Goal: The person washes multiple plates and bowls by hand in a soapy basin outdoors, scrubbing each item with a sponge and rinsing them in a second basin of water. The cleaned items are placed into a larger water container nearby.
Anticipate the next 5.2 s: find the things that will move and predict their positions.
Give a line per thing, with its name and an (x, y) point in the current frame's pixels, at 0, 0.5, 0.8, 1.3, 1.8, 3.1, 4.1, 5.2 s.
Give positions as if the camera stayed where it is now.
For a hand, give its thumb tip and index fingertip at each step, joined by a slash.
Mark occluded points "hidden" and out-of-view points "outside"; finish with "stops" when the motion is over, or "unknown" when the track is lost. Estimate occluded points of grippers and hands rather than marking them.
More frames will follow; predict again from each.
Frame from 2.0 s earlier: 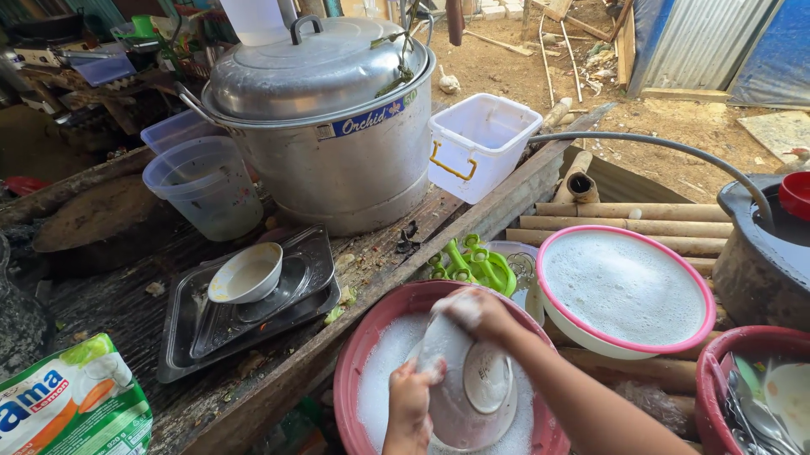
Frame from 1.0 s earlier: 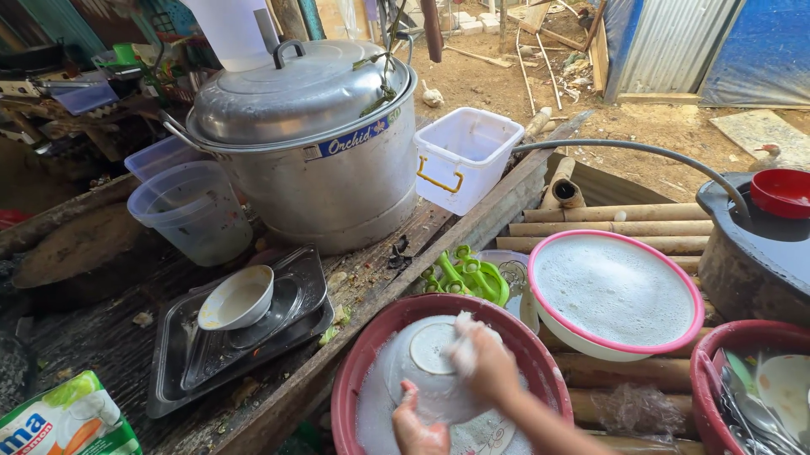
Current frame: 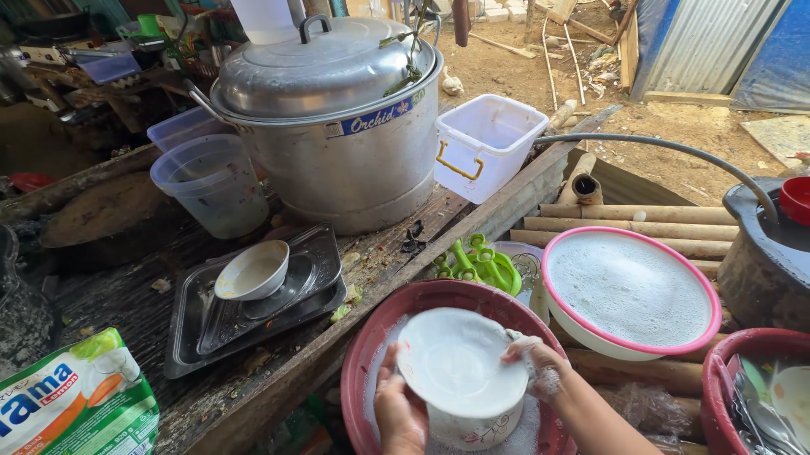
white ceramic bowl: (461, 363) (446, 364) (469, 310) (594, 297) (622, 292) hidden hidden hidden
white bowl with grey leaf pattern: (478, 421) (478, 421) (478, 421) (478, 421) (478, 421) (478, 421) (463, 374) (458, 374)
soapy dark scrubbing sponge: (529, 354) (454, 394) (487, 394) hidden hidden hidden (483, 343) (475, 425)
left hand: (407, 365)/(413, 355) (440, 377)/(429, 335) (459, 322)/(430, 281) (588, 283)/(568, 259) (600, 314)/(566, 293) (535, 269)/(526, 269) (433, 387)/(420, 369) (414, 373)/(428, 382)
right hand: (503, 347)/(498, 341) (448, 364)/(436, 357) (502, 328)/(501, 319) (622, 329)/(619, 318) (630, 331)/(678, 327) (543, 281)/(543, 277) (474, 356)/(484, 331) (480, 429)/(462, 424)

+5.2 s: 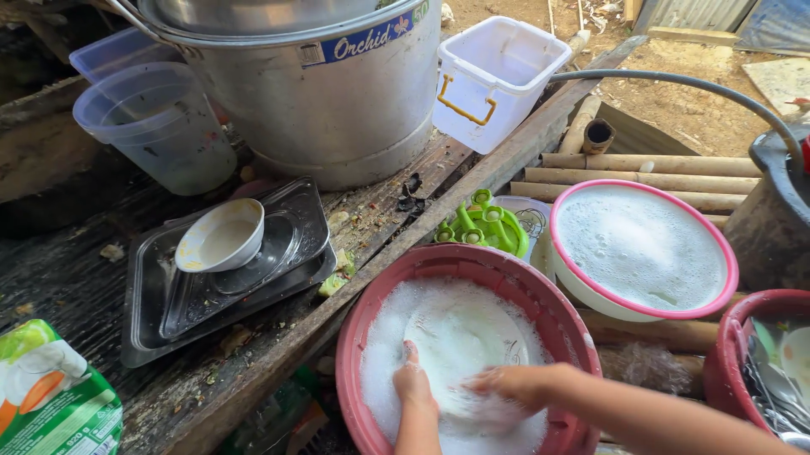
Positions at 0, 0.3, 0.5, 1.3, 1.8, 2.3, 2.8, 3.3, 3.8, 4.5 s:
white bowl with grey leaf pattern: (463, 354) (462, 360) (464, 341) (447, 336) (474, 343) (479, 370) (472, 350) (459, 332) (457, 325) (459, 333)
soapy dark scrubbing sponge: (475, 397) (480, 352) (433, 372) (508, 327) (478, 277) (440, 318) (459, 278) (497, 322) (495, 313) (523, 312)
left hand: (407, 340)/(421, 347) (407, 341)/(426, 346) (410, 347)/(428, 336) (425, 334)/(419, 317) (459, 350)/(459, 324) (460, 355)/(464, 333) (445, 332)/(447, 325) (434, 329)/(452, 317) (400, 319)/(434, 306) (413, 344)/(405, 321)
right hand: (478, 399)/(458, 392) (462, 365)/(464, 345) (416, 371)/(415, 351) (490, 325)/(511, 307) (461, 282)/(456, 263) (430, 316)/(441, 300) (441, 275)/(443, 278) (489, 300)/(481, 314) (495, 305)/(488, 276) (506, 319)/(502, 311)

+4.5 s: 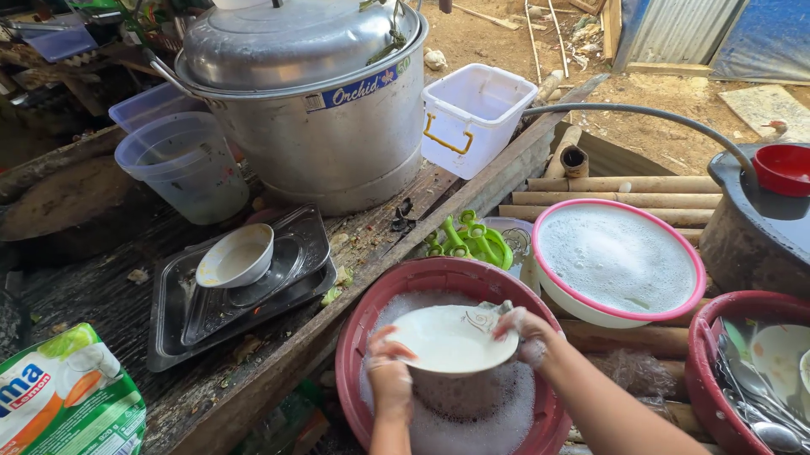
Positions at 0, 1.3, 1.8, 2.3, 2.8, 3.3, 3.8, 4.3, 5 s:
white bowl with grey leaf pattern: (449, 339) (536, 252) (592, 273) (618, 251) (607, 251) hidden hidden hidden hidden
soapy dark scrubbing sponge: (511, 321) hidden hidden hidden hidden (486, 380) (471, 364) (496, 371) (496, 360)
left hand: (408, 353)/(400, 332) (517, 251)/(504, 233) (582, 259)/(564, 244) (590, 294)/(581, 288) (500, 235)/(499, 232) (416, 377)/(391, 356) (417, 357)/(412, 354) (400, 345)/(413, 351) (400, 347)/(418, 356)
right hand: (495, 328)/(492, 322) (569, 283)/(577, 258) (613, 312)/(617, 306) (613, 303)/(639, 284) (514, 261)/(517, 255) (485, 378)/(469, 351) (452, 362)/(456, 349) (513, 384)/(488, 359) (491, 370)/(499, 369)

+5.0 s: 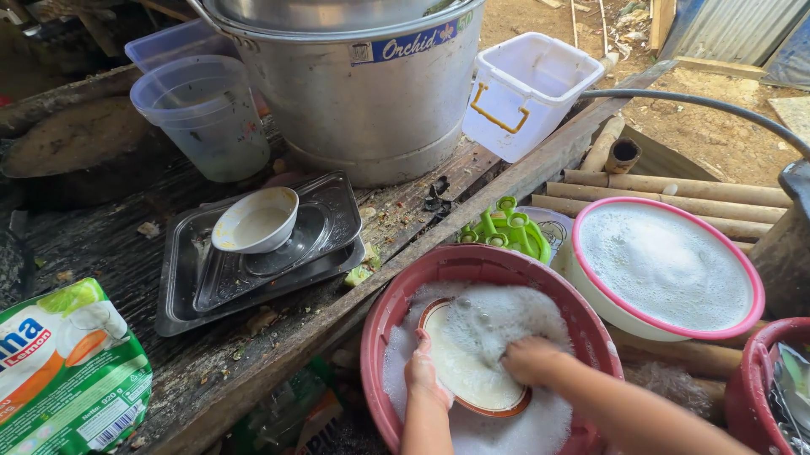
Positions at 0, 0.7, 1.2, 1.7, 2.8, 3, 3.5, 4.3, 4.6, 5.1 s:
cream plate with brown rim: (472, 359) (485, 323) (462, 329) (481, 347) (486, 333) (471, 331) (477, 334) (469, 360) (480, 351) (485, 353)
soapy dark scrubbing sponge: (513, 354) (530, 276) (473, 339) (445, 293) (489, 304) (467, 311) (540, 303) (448, 352) (498, 387) (449, 379)
left hand: (418, 329)/(434, 340) (423, 323)/(435, 338) (463, 342)/(468, 314) (458, 348)/(466, 330) (456, 337)/(463, 321) (447, 335)/(464, 328) (403, 325)/(407, 321) (416, 335)/(436, 339) (421, 341)/(441, 343) (412, 341)/(426, 345)
right hand: (507, 363)/(515, 363) (510, 299)/(504, 287) (487, 337)/(477, 326) (448, 307)/(442, 285) (489, 284)/(491, 270) (468, 313)/(467, 293) (537, 307)/(537, 308) (436, 358)/(440, 325) (490, 401)/(473, 375) (442, 391)/(448, 379)

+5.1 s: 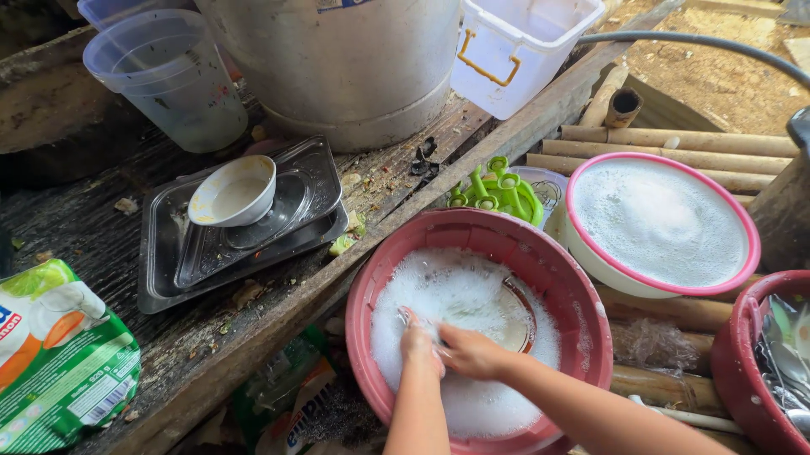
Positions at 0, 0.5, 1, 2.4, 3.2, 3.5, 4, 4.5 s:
cream plate with brown rim: (478, 316) (468, 324) (464, 308) (643, 223) (644, 220) hidden hidden hidden
white bowl with red flower print: hidden hidden hidden hidden hidden hidden (464, 310) (442, 322)
soapy dark scrubbing sponge: (443, 343) (463, 326) (524, 374) hidden hidden hidden hidden hidden
left hand: (407, 307)/(421, 310) (436, 320)/(431, 326) (439, 291)/(436, 282) (603, 235)/(603, 232) (566, 203)/(558, 199) (433, 322)/(411, 311) (436, 318)/(424, 310) (410, 304)/(433, 304)
right hand: (435, 354)/(442, 342) (454, 328)/(460, 313) (480, 321)/(496, 321) (628, 264)/(630, 272) (582, 214)/(580, 214) (491, 349)/(473, 317) (493, 306)/(488, 292) (420, 308)/(419, 299)

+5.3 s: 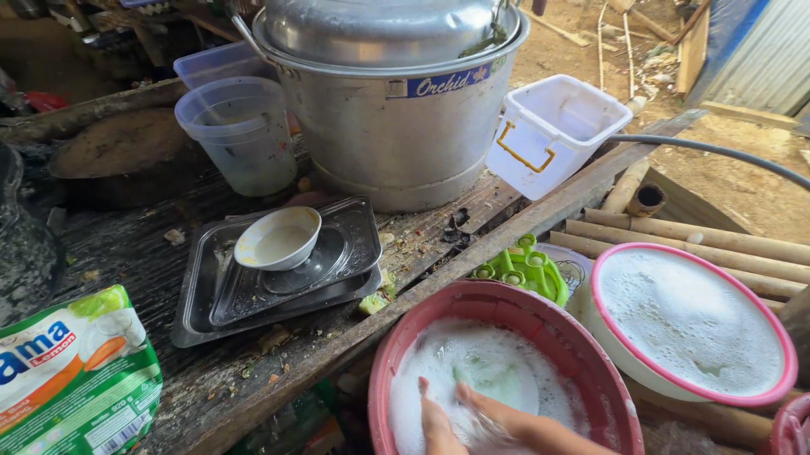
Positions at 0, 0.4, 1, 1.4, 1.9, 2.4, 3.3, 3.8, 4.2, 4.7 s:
white bowl with red flower print: (475, 407) (497, 387) (508, 364) (494, 364) (501, 385) (513, 397) (513, 366) (506, 404) (457, 360) (610, 319)
soapy dark scrubbing sponge: (466, 389) (501, 381) (562, 321) (525, 366) (475, 326) (478, 366) (580, 337) (524, 341) (510, 425) hidden
left hand: (437, 377)/(455, 376) (451, 368)/(476, 359) (440, 369)/(449, 389) (491, 370)/(486, 353) (484, 379)/(493, 362) (488, 383)/(486, 368) (467, 393)/(474, 394) (466, 403)/(478, 390) (437, 358)/(438, 345) (619, 310)/(597, 287)
right hand: (462, 390)/(447, 395) (473, 376)/(470, 365) (549, 345)/(543, 314) (533, 358)/(526, 342) (482, 344)/(467, 334) (471, 363)/(477, 353) (571, 332)/(544, 328) (510, 364)/(533, 342) (486, 407)/(486, 400) (635, 347)/(624, 331)

